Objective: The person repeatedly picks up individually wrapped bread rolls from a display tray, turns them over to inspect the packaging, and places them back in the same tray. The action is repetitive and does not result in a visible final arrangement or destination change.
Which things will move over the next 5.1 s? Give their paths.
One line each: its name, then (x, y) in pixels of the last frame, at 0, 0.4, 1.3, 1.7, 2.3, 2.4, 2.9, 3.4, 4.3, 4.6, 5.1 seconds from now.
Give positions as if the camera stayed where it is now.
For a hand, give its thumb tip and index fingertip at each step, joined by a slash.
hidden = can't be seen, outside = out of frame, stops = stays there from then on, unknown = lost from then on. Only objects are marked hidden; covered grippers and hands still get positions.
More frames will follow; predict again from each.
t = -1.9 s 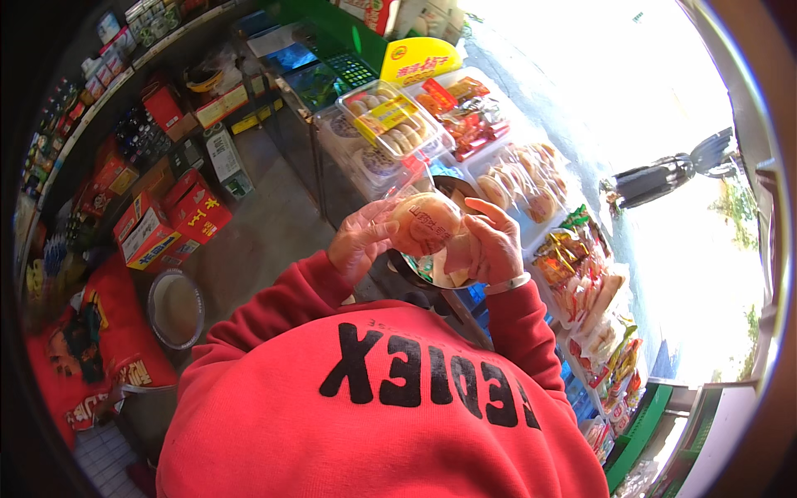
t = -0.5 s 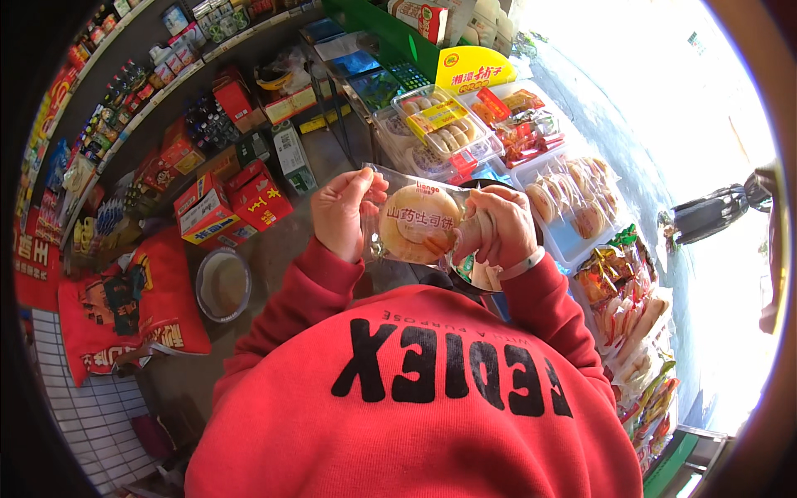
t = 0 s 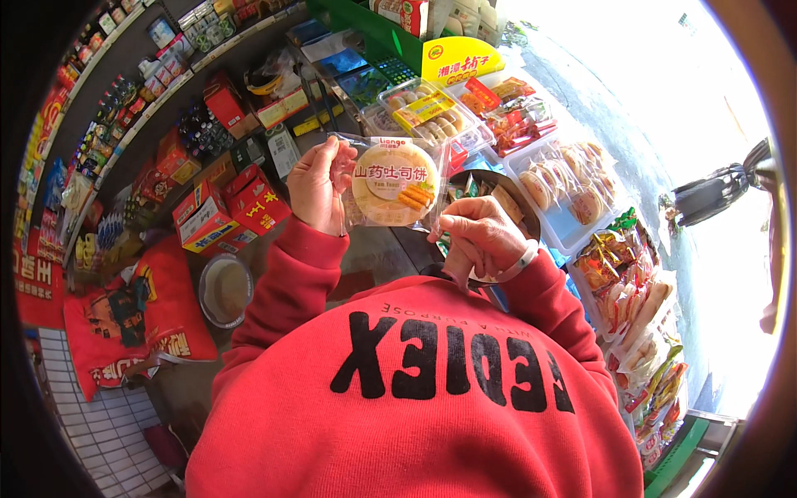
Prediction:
wrapped round yam toast bread: (394, 183) (429, 171) (469, 169) (452, 189) (479, 221) (481, 226) (528, 239) (561, 271) (582, 298) (585, 294) (615, 245)
small pinkish-brown cloth: (462, 260) (480, 236) (503, 236) (494, 251) (501, 281) (502, 282) (534, 294) (549, 332) (566, 331) (567, 328) (615, 278)
left hand: (329, 141)/(339, 145) (367, 157)/(384, 161) (412, 187)/(412, 184) (423, 174)/(444, 162) (463, 203)/(481, 196) (459, 188)/(484, 190) (502, 166)/(524, 186) (560, 200)/(569, 222) (587, 230)/(589, 252) (582, 280)/(590, 270) (587, 250)/(595, 244)
right hand: (441, 220)/(439, 234) (475, 198)/(468, 200) (504, 209)/(502, 210) (494, 224)/(495, 225) (515, 241)/(517, 241) (517, 240)/(519, 244) (572, 267)/(564, 272) (599, 308)/(597, 303) (616, 322)/(608, 325) (623, 314)/(610, 320) (587, 252)/(612, 240)

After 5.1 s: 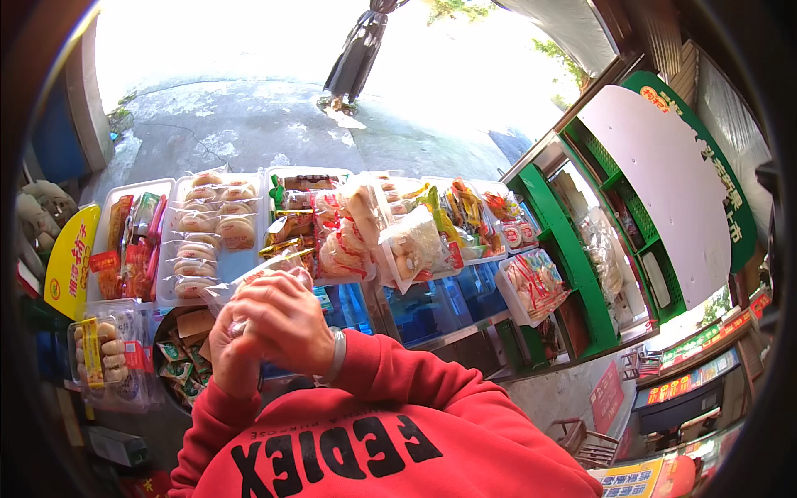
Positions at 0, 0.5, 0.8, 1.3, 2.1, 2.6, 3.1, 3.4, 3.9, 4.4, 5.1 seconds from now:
wrapped round yam toast bread: (255, 284) (223, 294) (223, 279) (204, 298) (190, 321) (266, 314) (291, 270) (282, 197) (252, 207) (229, 222) (219, 229)
small pinkish-brown cloth: (299, 279) (285, 270) (275, 264) (266, 301) (307, 315) (315, 324) stops
left hand: (246, 320)/(253, 289) (218, 309)/(226, 287) (202, 300)/(220, 279) (177, 306)/(188, 289) (170, 336)/(167, 319) (279, 328)/(265, 297) (230, 307)/(213, 283) (196, 260)/(184, 241) (203, 235)/(193, 242) (210, 240)/(195, 251) (201, 251)/(195, 255)
right hand: (242, 336)/(240, 305) (249, 319)/(237, 299) (232, 317)/(228, 291) (259, 342)/(251, 333) (297, 332)/(290, 318) (296, 316)/(271, 282) (305, 271)/(297, 244) (291, 191)/(281, 163) (258, 201)/(244, 176) (225, 219)/(219, 204) (212, 237)/(218, 224)

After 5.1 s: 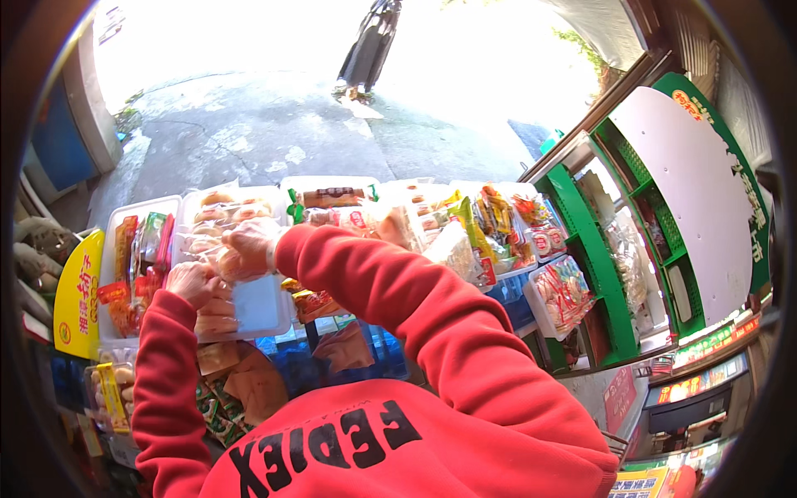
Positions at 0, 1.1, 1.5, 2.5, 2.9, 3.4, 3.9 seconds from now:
wrapped round yam toast bread: (234, 259) (253, 259) (253, 264) (256, 275) (255, 276) stops
left hand: (217, 279)/(210, 283) (236, 265)/(229, 265) (228, 266)/(226, 259) (229, 261)/(224, 251) (227, 268)/(223, 257) (215, 265)/(211, 259) (195, 374)/(183, 364)
right hand: (228, 269)/(233, 252) (241, 252)/(235, 248) (261, 265)/(248, 248) (278, 251)/(274, 251) (276, 251)/(273, 251) (272, 337)/(266, 326) (340, 363)/(322, 353)

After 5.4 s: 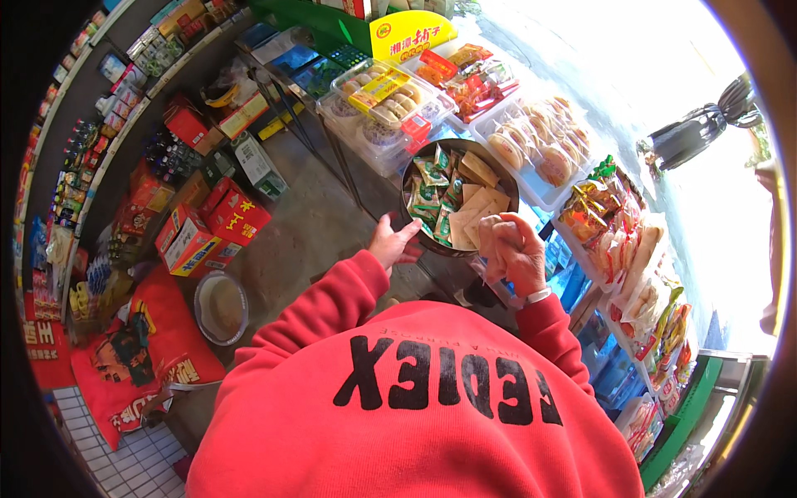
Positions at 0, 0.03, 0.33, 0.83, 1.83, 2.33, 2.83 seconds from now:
small pinkish-brown cloth: (496, 245) (495, 246) (493, 249) (504, 277) (542, 269) hidden hidden
left hand: (419, 219)/(401, 213) (422, 218)/(405, 213) (424, 218)/(411, 211) (413, 215)/(403, 216) (572, 225)/(582, 200) (631, 307)/(610, 283) (617, 290)/(613, 279)
right hand: (497, 241)/(501, 218) (495, 240)/(500, 218) (495, 229)/(495, 232) (499, 258)/(498, 257) (525, 279)/(526, 262) (535, 297)/(534, 278) (528, 277)/(529, 258)

